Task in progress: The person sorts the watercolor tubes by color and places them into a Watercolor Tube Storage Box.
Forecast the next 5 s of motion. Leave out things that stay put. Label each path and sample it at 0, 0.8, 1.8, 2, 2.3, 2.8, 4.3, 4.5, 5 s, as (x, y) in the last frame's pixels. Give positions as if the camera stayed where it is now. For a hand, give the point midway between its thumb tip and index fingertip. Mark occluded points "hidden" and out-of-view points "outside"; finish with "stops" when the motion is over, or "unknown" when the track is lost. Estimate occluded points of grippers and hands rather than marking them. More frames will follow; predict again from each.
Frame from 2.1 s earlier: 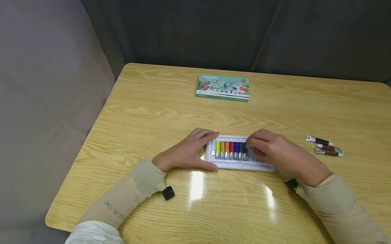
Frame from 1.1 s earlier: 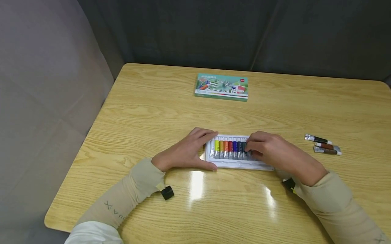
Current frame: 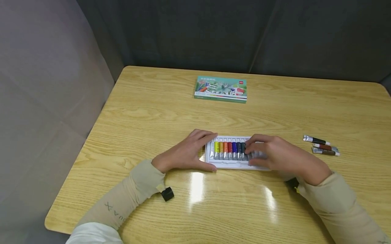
right hand: (251, 159) (254, 161) (254, 162) (254, 163) (253, 162) (254, 161) (252, 151) stops

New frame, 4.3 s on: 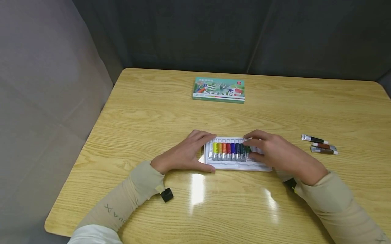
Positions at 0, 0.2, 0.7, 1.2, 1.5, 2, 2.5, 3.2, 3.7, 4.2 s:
right hand: (251, 151) (250, 152) (250, 153) (252, 151) (251, 150) (251, 151) (251, 150) (251, 150) (254, 149) (267, 143)

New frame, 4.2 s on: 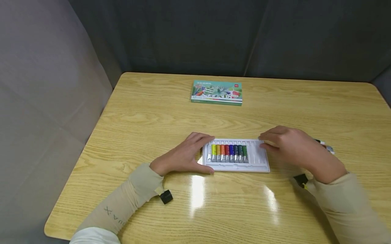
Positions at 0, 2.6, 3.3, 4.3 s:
reddish-brown paint tube: hidden (321, 146) (314, 138) (273, 145)
right hand: (264, 144) (319, 145) (307, 139) (270, 140)

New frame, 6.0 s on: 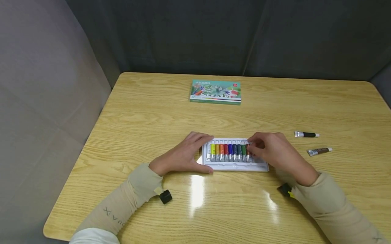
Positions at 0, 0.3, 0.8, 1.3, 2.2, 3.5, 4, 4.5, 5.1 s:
dark brown paint tube: (320, 151) (320, 151) (320, 151) (320, 151) hidden hidden (308, 144) (290, 138) (278, 143)
right hand: (251, 146) (250, 147) (251, 147) (252, 146) (288, 140) unknown

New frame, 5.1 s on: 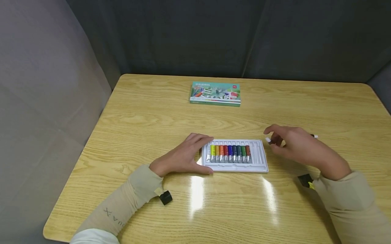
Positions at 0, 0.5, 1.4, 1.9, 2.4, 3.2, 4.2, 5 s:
dark brown paint tube: (277, 144) (274, 144) (267, 146) (257, 149) (253, 151) stops
right hand: (271, 141) (270, 143) (263, 145) (257, 144) (254, 146) (253, 148) (262, 141) (294, 127)

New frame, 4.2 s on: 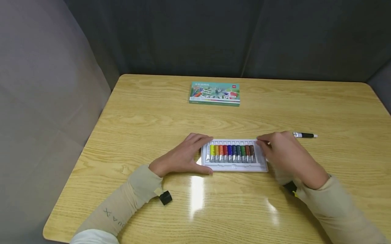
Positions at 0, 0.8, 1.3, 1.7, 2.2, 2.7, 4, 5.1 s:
black paint tube: (305, 136) (304, 135) (304, 135) (306, 137) (308, 135) (308, 136) (267, 145) (256, 151)
right hand: (261, 141) (294, 126) (303, 131) (302, 136) (308, 134) (310, 132) (265, 139) (257, 147)

